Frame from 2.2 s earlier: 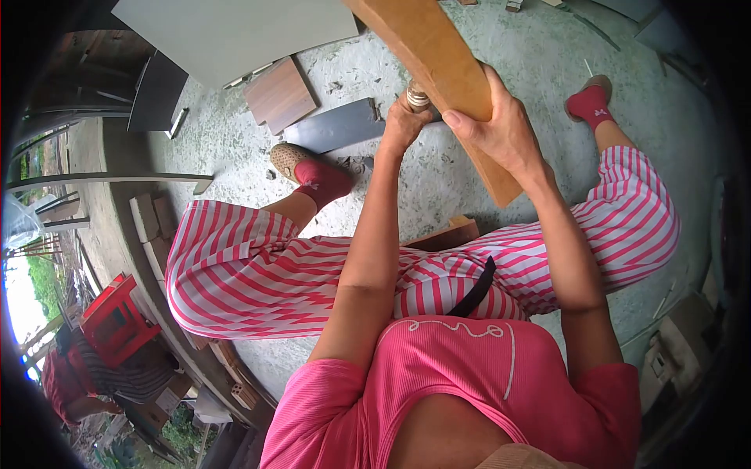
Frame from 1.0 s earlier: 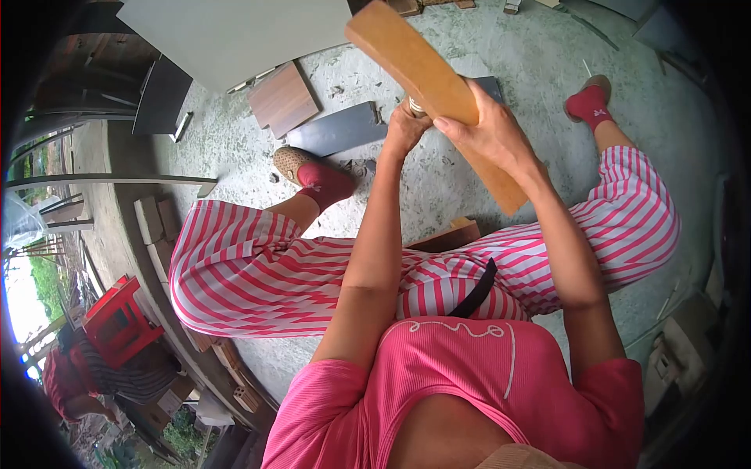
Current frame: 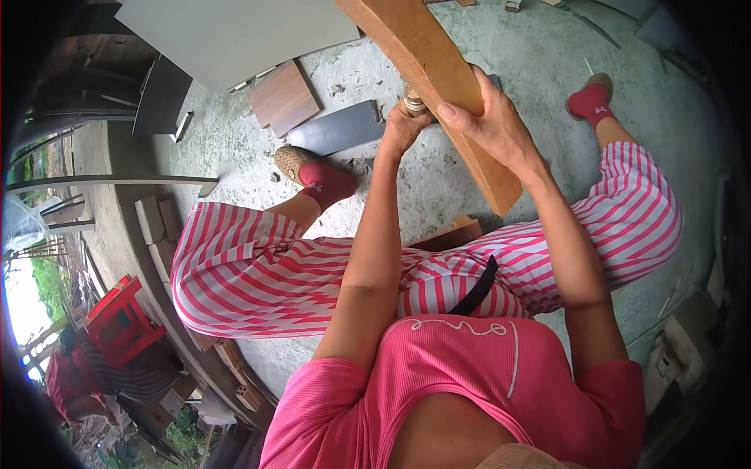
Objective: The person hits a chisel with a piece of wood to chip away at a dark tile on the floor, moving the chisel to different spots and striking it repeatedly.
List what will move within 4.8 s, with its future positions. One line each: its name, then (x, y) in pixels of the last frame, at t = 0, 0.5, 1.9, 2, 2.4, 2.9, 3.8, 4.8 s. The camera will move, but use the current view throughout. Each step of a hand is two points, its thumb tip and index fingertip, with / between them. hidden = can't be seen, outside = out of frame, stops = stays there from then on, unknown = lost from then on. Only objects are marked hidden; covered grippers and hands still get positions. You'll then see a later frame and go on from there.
curved wooden block: (446, 80) (469, 79) (494, 94) (492, 93) (485, 96) (483, 100) (500, 92) (504, 34)
wooden-handled chisel: (413, 107) (404, 108) (360, 99) (358, 100) (354, 105) (355, 115) (393, 81) (416, 82)
left hand: (439, 113)/(434, 100) (421, 114)/(421, 104) (359, 88)/(351, 89) (357, 88)/(349, 89) (347, 93)/(345, 96) (343, 105)/(341, 108) (409, 75)/(388, 73) (435, 80)/(417, 77)
right hand: (439, 112)/(453, 81) (469, 93)/(473, 77) (491, 102)/(493, 88) (488, 105)/(491, 89) (481, 111)/(495, 83) (477, 111)/(493, 90) (495, 107)/(505, 89) (452, 28)/outside

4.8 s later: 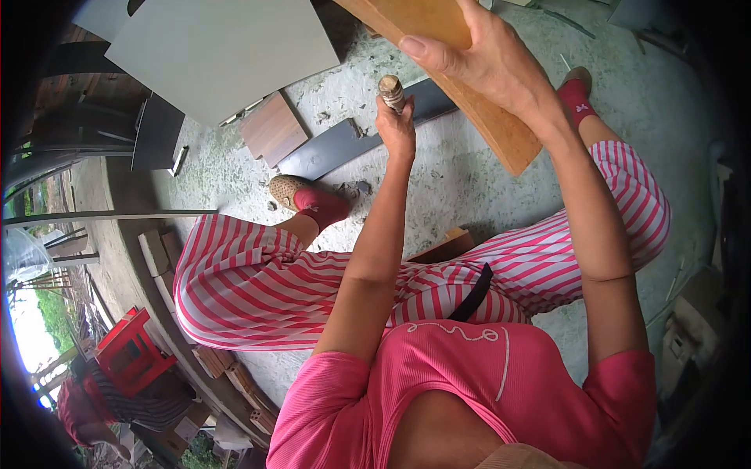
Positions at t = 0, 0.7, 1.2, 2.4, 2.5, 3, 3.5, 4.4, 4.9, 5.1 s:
curved wooden block: (452, 49) (410, 95) (395, 91) (390, 38) (405, 102) (467, 84) (509, 81) (421, 57) (457, 49) (418, 141)
wooden-handled chisel: (394, 103) (398, 115) (395, 115) (382, 106) (382, 106) (384, 104) (384, 106) (408, 108) (406, 109) (412, 105)
left hand: (411, 99)/(394, 98) (408, 105)/(395, 95) (411, 109)/(399, 105) (398, 99)/(391, 99) (398, 101)/(395, 96) (403, 100)/(392, 102) (401, 100)/(394, 107) (419, 105)/(406, 102) (417, 106)/(404, 103) (419, 115)/(409, 103)
right hand: (400, 55)/(426, 6) (414, 124)/(410, 73) (400, 119)/(406, 62) (368, 74)/(391, 24) (390, 126)/(401, 81) (483, 67)/(437, 93) (535, 60)/(472, 67) (438, 114)/(445, 38) (454, 93)/(477, 16) (456, 171)/(439, 126)

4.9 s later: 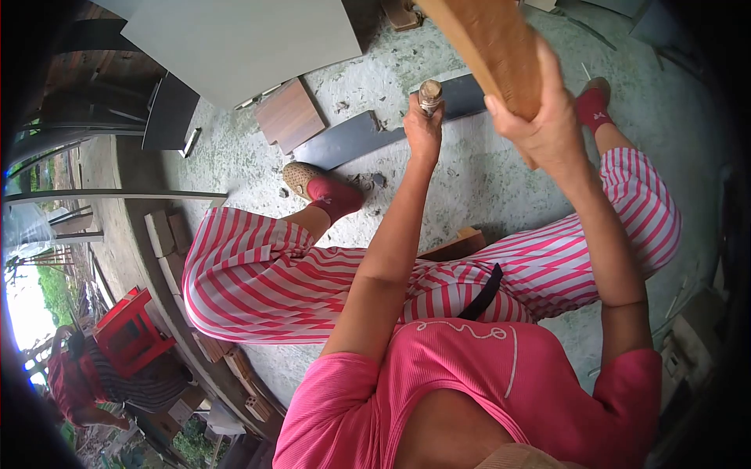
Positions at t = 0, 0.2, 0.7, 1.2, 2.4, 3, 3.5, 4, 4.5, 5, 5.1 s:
curved wooden block: (495, 53) (440, 139) (464, 98) (454, 102) (552, 87) (544, 88) (540, 87) (463, 106) (456, 104) (565, 85) (580, 91)
wooden-handled chisel: (428, 106) (434, 101) (424, 111) (424, 113) (448, 109) (414, 102) (425, 103) (423, 110) (423, 110) (452, 79) (459, 78)
left hand: (440, 104)/(426, 99) (440, 112)/(431, 99) (436, 112)/(426, 105) (437, 116)/(429, 105) (465, 105)/(453, 97) (431, 89)/(420, 92) (447, 99)/(433, 97) (451, 101)/(444, 89) (448, 98)/(443, 93) (469, 80)/(456, 75) (475, 77)/(463, 73)
right hand: (489, 97)/(518, 22) (476, 172)/(462, 125) (482, 135)/(489, 89) (475, 147)/(479, 95) (544, 90)/(559, 56) (538, 92)/(546, 54) (534, 98)/(548, 52) (482, 139)/(486, 88) (476, 139)/(479, 90) (555, 95)/(578, 40) (571, 94)/(594, 51)

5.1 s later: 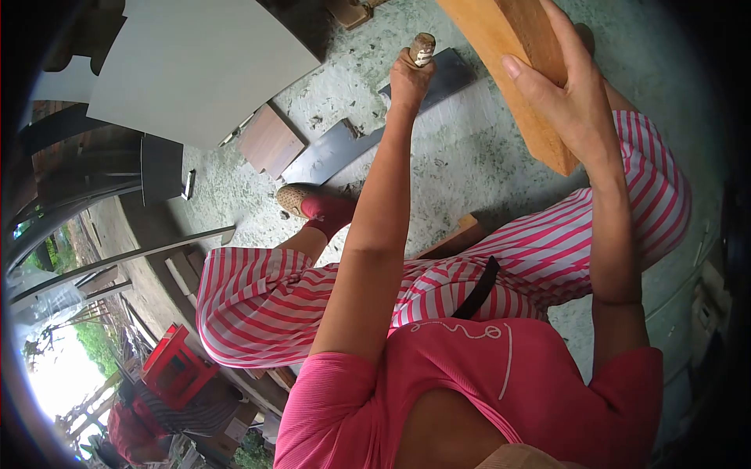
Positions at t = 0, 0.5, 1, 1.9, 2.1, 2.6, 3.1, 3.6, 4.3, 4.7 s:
curved wooden block: (519, 53) (513, 59) (486, 54) (516, 39) (441, 71) (443, 71) (441, 66) (441, 66) (462, 50) (443, 69)
wooden-handled chisel: (415, 66) (412, 55) (379, 90) (402, 77) (394, 85) (394, 82) (394, 80) (396, 81) (396, 77) (400, 82)
left hand: (431, 60)/(419, 59) (430, 38)/(425, 39) (394, 79)/(387, 80) (418, 72)/(410, 67) (421, 66)/(411, 52) (418, 63)/(412, 55) (419, 59)/(412, 58) (415, 62)/(409, 63) (411, 68)/(405, 69) (421, 66)/(413, 57)
right hand: (503, 62)/outside (512, 87)/(536, 27) (477, 80)/(500, 20) (510, 11)/outside (450, 91)/(460, 53) (450, 84)/(464, 48) (442, 77)/(457, 44) (443, 80)/(460, 43) (449, 48)/(463, 3) (442, 80)/(458, 46)

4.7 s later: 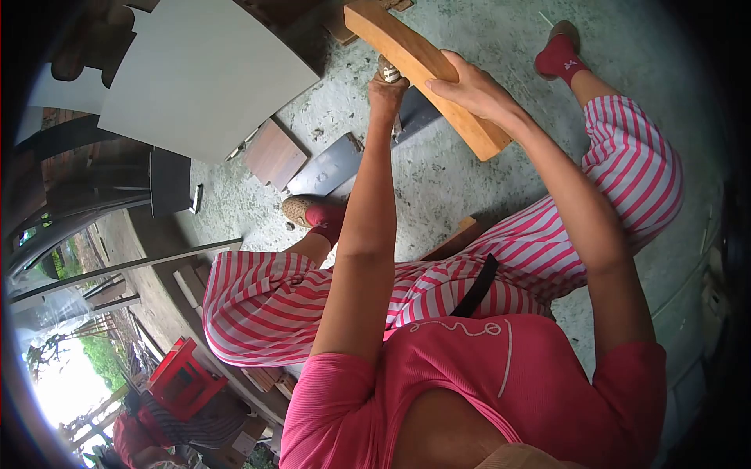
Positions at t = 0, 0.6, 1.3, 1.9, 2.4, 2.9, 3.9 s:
curved wooden block: (429, 75) (427, 65) (428, 62) (419, 62) (432, 59) (444, 55) hidden
wooden-handled chisel: (393, 91) (413, 111) (379, 125) (415, 161) (336, 138) (386, 111) (384, 109)
left hand: (412, 75)/(405, 68) (430, 104)/(418, 101) (392, 108)/(382, 114) (430, 163)/(418, 149) (343, 128)/(338, 127) (406, 112)/(392, 105) (399, 109)/(385, 103)
right hand: (428, 85)/(443, 53) (422, 79)/(436, 43) (423, 74)/(441, 39) (411, 74)/(426, 40) (426, 68)/(439, 33) (435, 68)/(451, 34) unknown

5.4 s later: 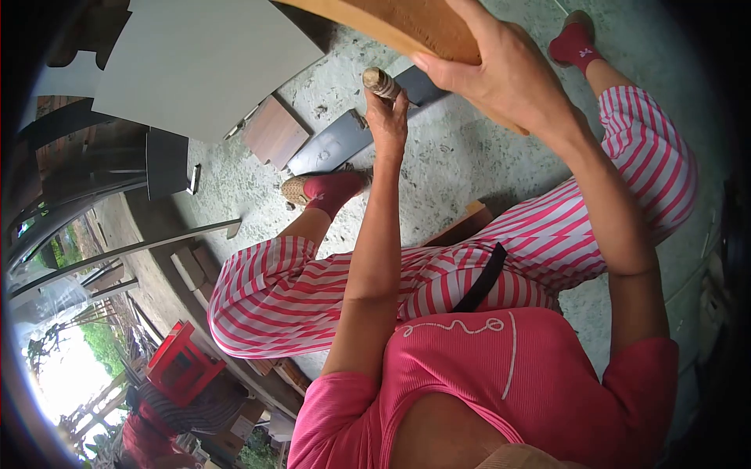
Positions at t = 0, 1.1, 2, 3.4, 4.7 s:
curved wooden block: (417, 33) (459, 20) (428, 43) (482, 55) (512, 76)
wooden-handled chisel: (386, 91) (395, 96) (376, 92) (444, 97) (447, 88)
left hand: (404, 92)/(384, 79) (411, 97)/(395, 87) (391, 88)/(377, 84) (468, 97)/(456, 80) (470, 87)/(455, 74)
right hand: (423, 63)/outside (433, 54)/outside (444, 74)/(450, 14) (502, 101)/(473, 76) (517, 86)/(516, 68)

